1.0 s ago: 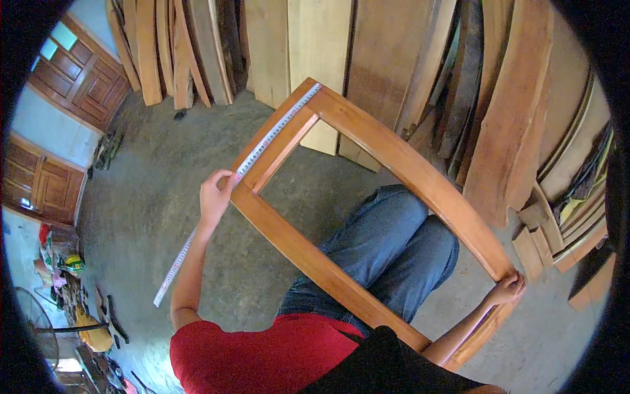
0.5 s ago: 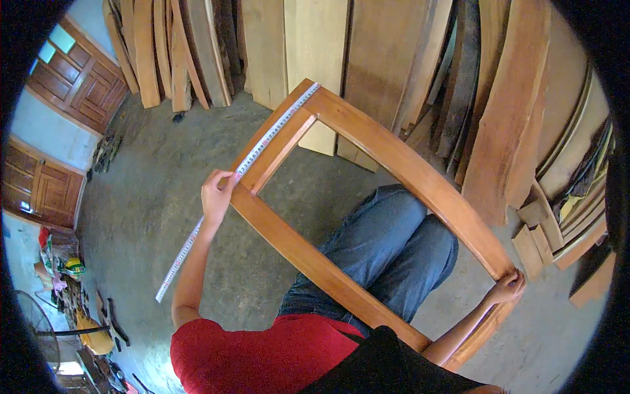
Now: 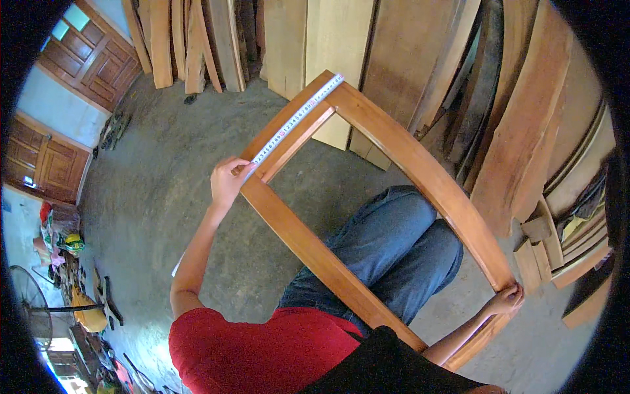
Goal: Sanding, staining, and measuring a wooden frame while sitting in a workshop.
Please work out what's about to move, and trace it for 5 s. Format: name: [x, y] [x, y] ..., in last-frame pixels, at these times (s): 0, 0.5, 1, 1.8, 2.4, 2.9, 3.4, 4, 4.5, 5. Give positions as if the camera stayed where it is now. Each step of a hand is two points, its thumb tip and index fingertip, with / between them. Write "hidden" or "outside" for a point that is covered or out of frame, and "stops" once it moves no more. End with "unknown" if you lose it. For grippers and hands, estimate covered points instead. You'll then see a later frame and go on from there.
rectangular wooden frame: [429, 173] [429, 173] [423, 172] [442, 201] [442, 201] [442, 201] [442, 201] [442, 201] [442, 201] [438, 197]
long metal ruler: [252, 166] [254, 164] [261, 152] [532, 225] hidden [462, 356] [465, 347] [464, 313] [355, 323] [340, 313]
left hand: [253, 166]/[248, 163] [254, 165]/[255, 154] [255, 153]/[258, 142] [563, 225]/[594, 204] [379, 212]/[391, 198] [398, 238]/[414, 228] [396, 236]/[412, 227] [403, 222]/[414, 205] [339, 227]/[349, 209] [344, 295]/[364, 285]
right hand: [518, 285]/[519, 284] [518, 285]/[520, 284] [517, 287]/[519, 285] [496, 232]/[496, 206] unknown

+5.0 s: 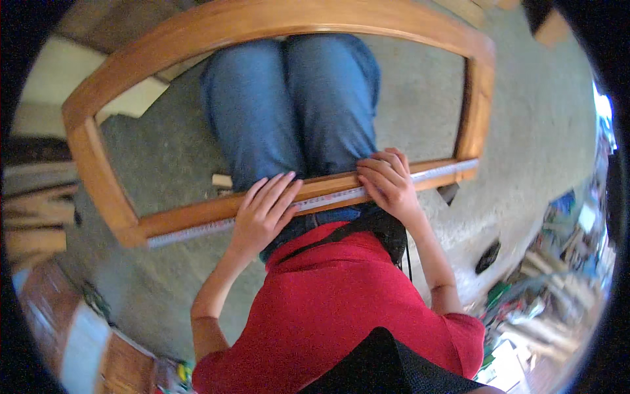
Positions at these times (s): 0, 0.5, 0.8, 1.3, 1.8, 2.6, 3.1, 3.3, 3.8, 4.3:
rectangular wooden frame: [281, 17] [285, 4] [292, 3] [274, 13] [291, 17] [296, 6] [260, 7] [272, 9] [277, 18] [278, 10]
long metal ruler: [320, 201] [313, 194] [298, 195] [308, 201] [310, 137] [418, 203] stops
left hand: [294, 206]/[298, 181] [296, 202]/[296, 184] [270, 204]/[270, 185] [254, 210]/[254, 193] [234, 201]/[240, 191] [273, 191]/[286, 180] [160, 159]/[141, 146] [102, 182]/[83, 193] [95, 194]/[116, 198] [100, 186]/[123, 193]
right hand: [363, 184]/[361, 172] [384, 168]/[376, 156] [403, 164]/[397, 151] [392, 173]/[391, 154] [407, 160]/[419, 155] [424, 178]/[425, 180] [445, 166]/[438, 159] [471, 147]/[454, 139] [487, 96]/[470, 95] [498, 58]/[478, 59]

